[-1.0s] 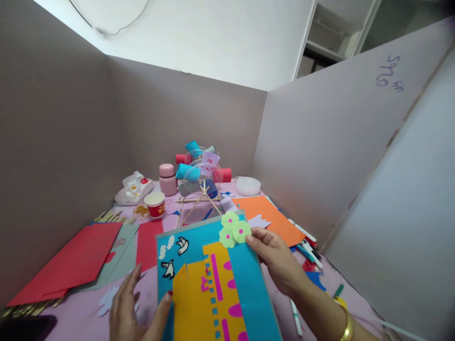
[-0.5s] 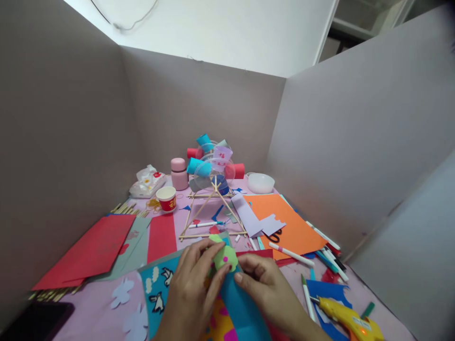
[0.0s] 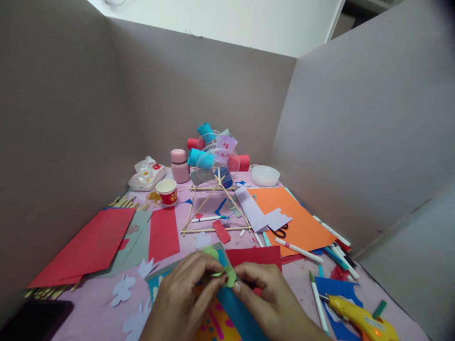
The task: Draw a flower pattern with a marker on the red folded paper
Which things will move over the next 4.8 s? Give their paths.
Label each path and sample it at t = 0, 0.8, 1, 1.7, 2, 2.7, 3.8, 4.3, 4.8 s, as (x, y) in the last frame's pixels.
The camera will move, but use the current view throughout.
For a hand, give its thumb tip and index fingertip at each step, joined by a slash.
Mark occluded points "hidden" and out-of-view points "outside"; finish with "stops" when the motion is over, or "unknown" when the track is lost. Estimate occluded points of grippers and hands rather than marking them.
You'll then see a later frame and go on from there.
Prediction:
blue card with yellow castle collage: (211, 308) (212, 311) (214, 313) (215, 313) (216, 314) (216, 313) (218, 314) (216, 314) (214, 313)
green paper flower with pink center: (228, 275) (228, 275) (227, 279) (230, 275) (229, 278) (230, 278) (228, 286) (228, 285) (229, 272)
left hand: (221, 275)/(223, 280) (219, 275)/(223, 276) (217, 276)/(223, 284) (222, 277)/(226, 278) (219, 275)/(226, 278) (220, 278)/(227, 275) (216, 285)/(228, 281) (209, 294)/(221, 287) (225, 276)/(228, 283)
right hand: (232, 287)/(222, 294) (235, 289)/(222, 300) (235, 291)/(223, 299) (239, 287)/(228, 299) (237, 287)/(225, 298) (238, 286)/(229, 298) (242, 289)/(230, 299) (241, 290)/(229, 295) (238, 282)/(229, 291)

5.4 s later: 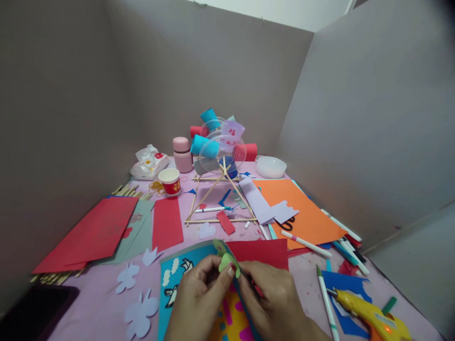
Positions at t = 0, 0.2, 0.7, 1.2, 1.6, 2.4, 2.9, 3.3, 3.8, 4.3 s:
blue card with yellow castle collage: (215, 303) (215, 303) (214, 302) (211, 298) (213, 294) stops
green paper flower with pink center: (228, 264) (228, 264) (230, 263) (225, 259) (231, 261) (253, 283) (257, 280) (255, 280) (257, 279) (253, 280)
left hand: (235, 267)/(232, 281) (236, 267)/(233, 279) (237, 266)/(236, 266) (234, 260)/(228, 261) (232, 260)/(229, 260) (253, 280)/(249, 297) (242, 279)/(246, 267) (245, 283)/(245, 269) (237, 315)/(252, 291) (246, 278)/(251, 278)
right hand: (243, 276)/(234, 286) (244, 275)/(232, 281) (241, 269)/(234, 277) (242, 252)/(242, 262) (255, 249)/(249, 249) (253, 281)/(258, 292) (257, 272)/(257, 287) (256, 274)/(254, 288) (255, 277)/(256, 297) (258, 272)/(253, 291)

